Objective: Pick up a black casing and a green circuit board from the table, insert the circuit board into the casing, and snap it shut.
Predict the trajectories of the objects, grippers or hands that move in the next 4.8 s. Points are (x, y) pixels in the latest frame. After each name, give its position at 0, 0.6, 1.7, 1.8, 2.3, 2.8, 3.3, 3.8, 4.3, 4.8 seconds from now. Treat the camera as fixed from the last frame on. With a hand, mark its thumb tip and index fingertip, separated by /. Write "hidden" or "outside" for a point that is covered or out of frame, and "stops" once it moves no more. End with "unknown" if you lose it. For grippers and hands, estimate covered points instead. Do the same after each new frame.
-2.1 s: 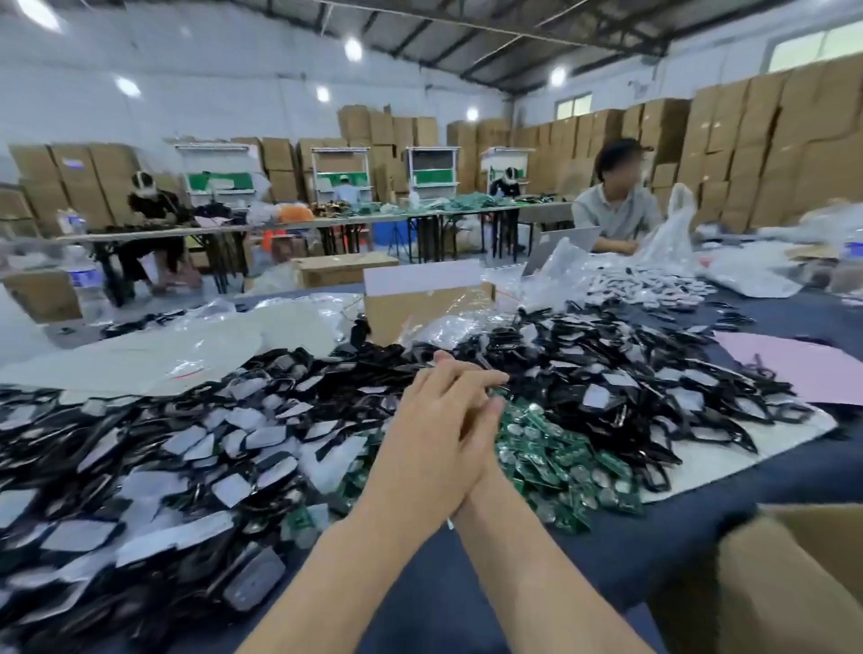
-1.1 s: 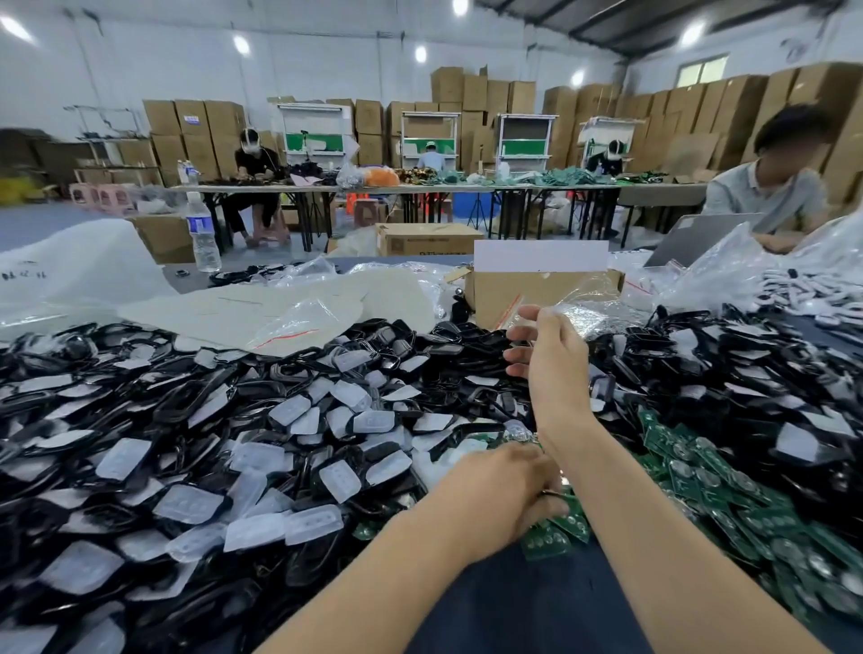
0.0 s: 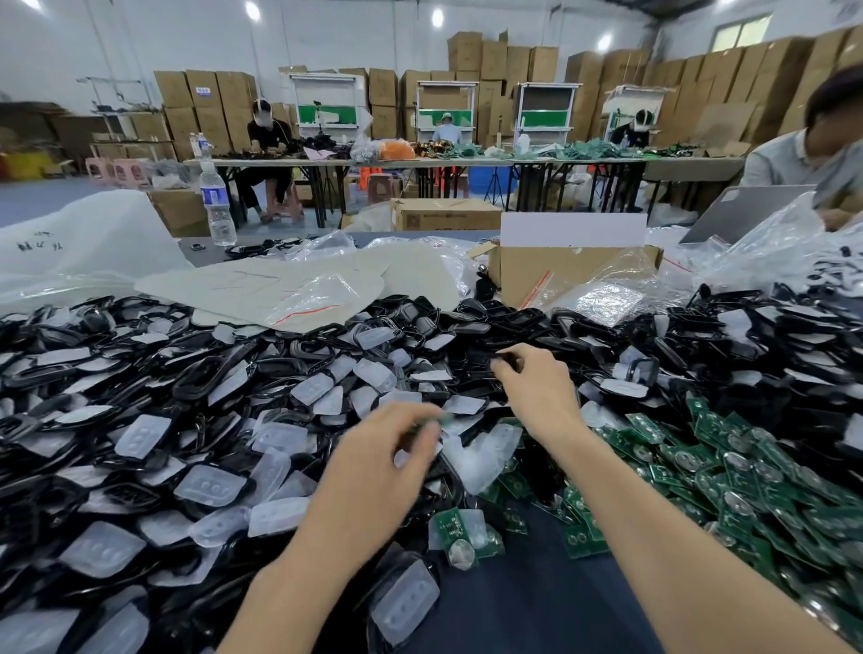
black casing half with translucent button pad: hidden hidden (61, 355) (61, 355) (61, 355) (61, 355) (61, 355) (61, 355) (61, 355) (54, 331)
green circuit board: (431, 421) (524, 513) hidden hidden hidden hidden hidden hidden hidden hidden
left hand: (439, 427)/(453, 420) (521, 515)/(543, 507) (64, 393)/(80, 424) (9, 386)/(27, 419) (79, 389)/(89, 395) (134, 384)/(119, 393) (125, 382)/(120, 390) outside (10, 346)/(8, 367) (36, 330)/(34, 330)
right hand: (497, 357)/(494, 359) (507, 354)/(500, 348) (271, 348)/(279, 345) (212, 350)/(220, 347) (180, 356)/(183, 351) (185, 345)/(184, 343) (202, 342)/(196, 337) (103, 342)/(99, 338) (97, 320)/(93, 319) (139, 302)/(125, 300)

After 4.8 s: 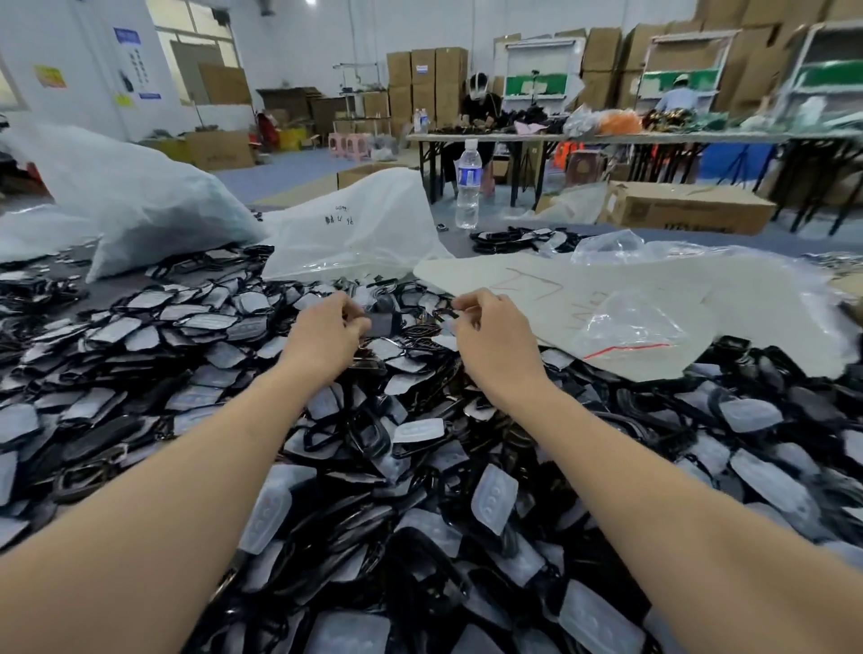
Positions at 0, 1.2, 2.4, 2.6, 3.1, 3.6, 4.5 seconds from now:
black casing half with translucent button pad: (379, 324) outside outside outside outside outside outside
left hand: (365, 319)/(362, 318) outside outside outside outside outside outside
right hand: (467, 311)/(451, 306) outside outside outside outside outside outside

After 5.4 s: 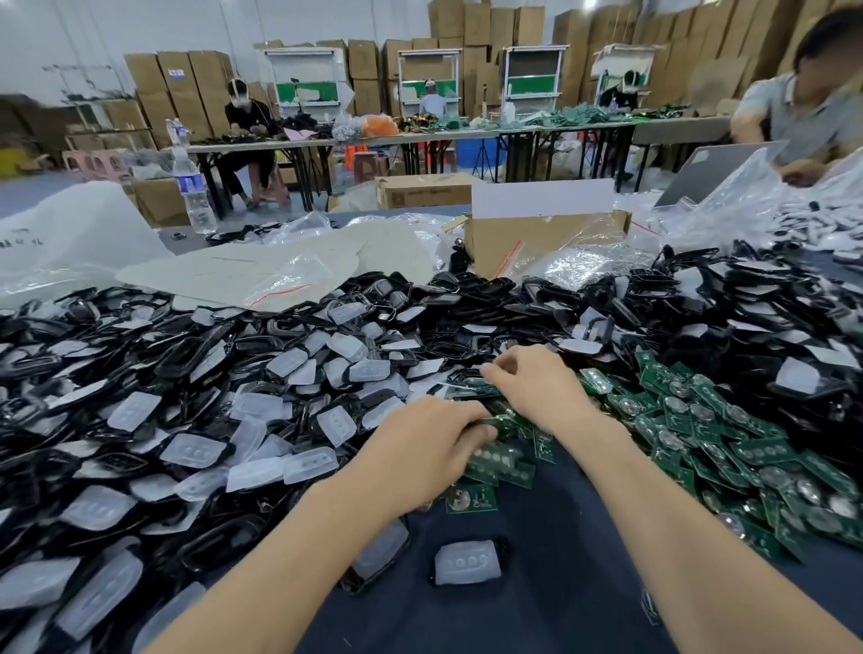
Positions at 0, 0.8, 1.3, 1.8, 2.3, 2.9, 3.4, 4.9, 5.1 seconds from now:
black casing shell with metal loop: hidden (526, 331) (563, 342) (560, 327) (573, 322) (600, 325) hidden hidden hidden
left hand: (492, 424)/(481, 439) (533, 475)/(525, 446) (509, 398)/(511, 387) (504, 367)/(501, 376) (509, 333)/(502, 335) (526, 351)/(509, 335) (442, 320)/(442, 320) (603, 474)/(575, 430) (661, 521)/(642, 437)
right hand: (485, 363)/(493, 373) (531, 309)/(521, 319) (550, 343)/(547, 335) (567, 333)/(564, 312) (582, 324)/(575, 306) (606, 326)/(606, 308) (507, 317)/(516, 287) (594, 335)/(579, 319) (597, 318)/(580, 301)

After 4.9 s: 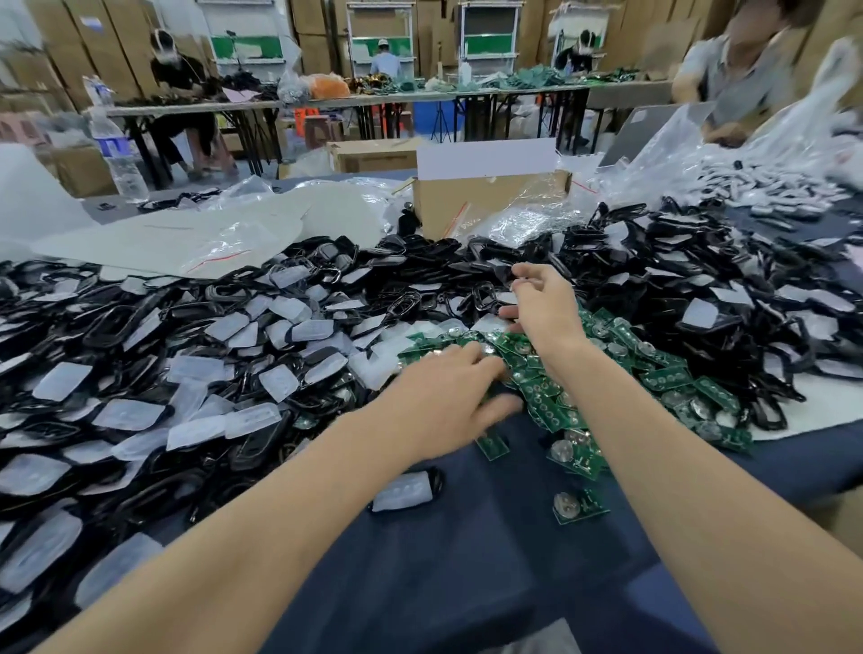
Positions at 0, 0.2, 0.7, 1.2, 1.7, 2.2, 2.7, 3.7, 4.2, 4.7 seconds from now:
black casing back half: hidden hidden hidden hidden (418, 277) (357, 306) (360, 300) (347, 311) (340, 312) (332, 311)
green circuit board: hidden hidden hidden hidden (342, 293) (314, 307) (305, 302) (335, 319) stops
left hand: (524, 404)/(504, 369) (573, 439)/(563, 372) unknown

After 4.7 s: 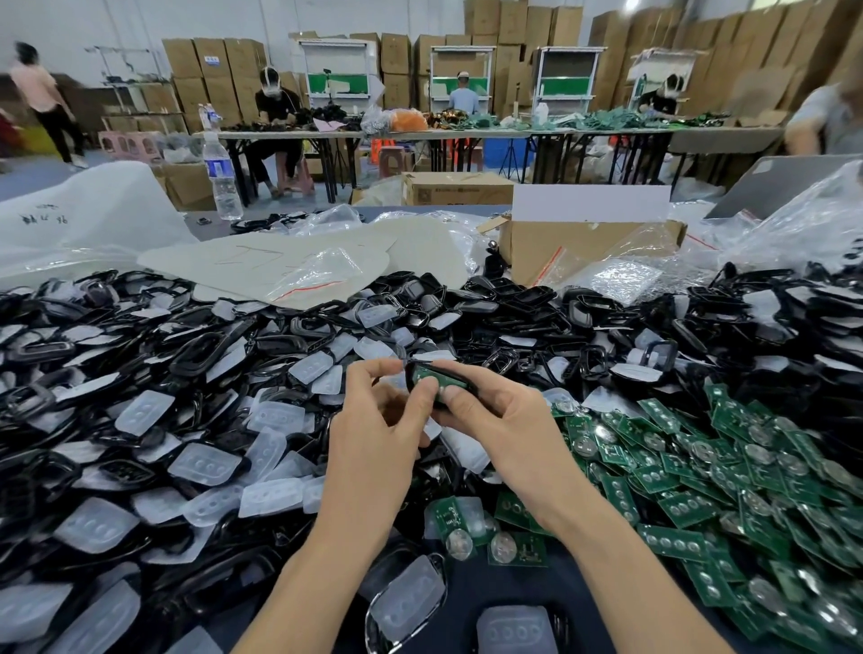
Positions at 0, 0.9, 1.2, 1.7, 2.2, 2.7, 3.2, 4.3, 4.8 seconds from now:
black casing half with translucent button pad: (519, 630) (519, 630) (518, 614) (432, 385) (434, 394) (403, 374) (419, 375) (408, 378) (407, 377)
black casing back half: (440, 379) (539, 367) (530, 382) (476, 403) (479, 406) (472, 396) (475, 381) (470, 394) (471, 389)
green circuit board: (440, 382) (538, 367) (530, 381) (469, 414) (477, 407) (472, 399) (475, 381) (467, 398) (469, 396)
left hand: (427, 377)/(404, 369) (542, 591)/(526, 559) (537, 612)/(513, 588) (434, 386)/(428, 389) (439, 410)/(437, 380) (407, 387)/(404, 361) (419, 391)/(424, 363) (413, 389)/(407, 364) (412, 384)/(411, 368)
right hand: (449, 392)/(433, 365) (543, 355)/(528, 353) (538, 362)/(524, 359) (460, 370)/(440, 384) (453, 380)/(442, 402) (455, 388)/(440, 389) (449, 386)/(455, 417) (470, 376)/(461, 368) (468, 371)/(462, 369)

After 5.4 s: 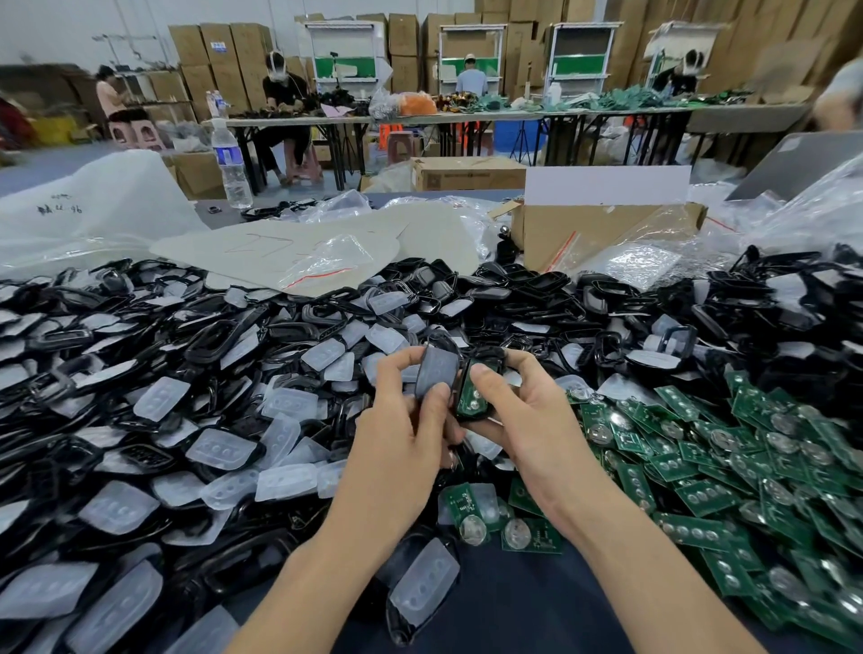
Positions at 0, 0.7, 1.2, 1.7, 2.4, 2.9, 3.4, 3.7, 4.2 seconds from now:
black casing half with translucent button pad: (437, 369) (442, 371) (460, 371) (466, 383) (466, 381) (465, 377) (473, 371) (477, 364) (476, 372)
left hand: (443, 384)/(436, 360) (444, 396)/(420, 326) (455, 412)/(452, 331) (472, 410)/(457, 367) (460, 397)/(450, 395) (465, 394)/(449, 380) (461, 390)/(455, 394) (445, 371)/(469, 414) (435, 364)/(451, 397)
right hand: (473, 366)/(472, 357) (462, 370)/(447, 357) (456, 384)/(448, 352) (477, 362)/(464, 358) (477, 363)/(456, 360) (485, 357)/(462, 362) (488, 354)/(467, 348) (476, 360)/(472, 335) (466, 366)/(465, 333)

